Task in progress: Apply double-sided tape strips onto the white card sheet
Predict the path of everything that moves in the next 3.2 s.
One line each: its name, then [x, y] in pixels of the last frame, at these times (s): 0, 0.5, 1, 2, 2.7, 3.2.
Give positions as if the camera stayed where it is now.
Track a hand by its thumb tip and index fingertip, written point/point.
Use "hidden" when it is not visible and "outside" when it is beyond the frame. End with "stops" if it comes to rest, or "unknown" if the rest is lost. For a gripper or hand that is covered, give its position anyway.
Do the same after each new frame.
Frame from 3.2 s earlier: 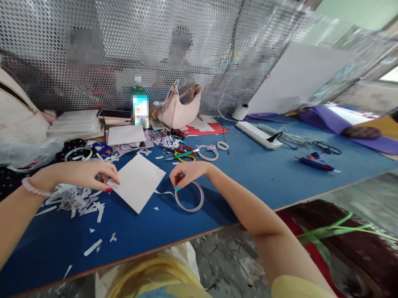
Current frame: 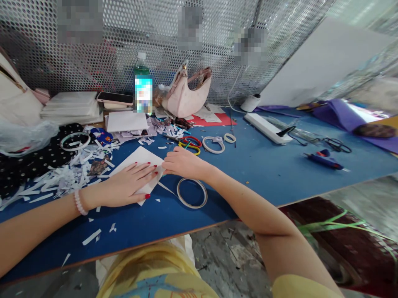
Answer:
small green craft knife: [160, 175] [161, 175] [161, 175] [163, 175] [168, 167] [175, 143]
left hand: [149, 196]/[158, 174] [149, 196]/[158, 175] [148, 195]/[158, 175] [147, 196]/[160, 178] [147, 199]/[160, 178] [146, 198]/[149, 166]
right hand: [160, 175]/[166, 169] [158, 175]/[167, 172] [160, 174]/[167, 169] [161, 174]/[169, 171] [165, 168]/[172, 165] [178, 145]/[180, 146]

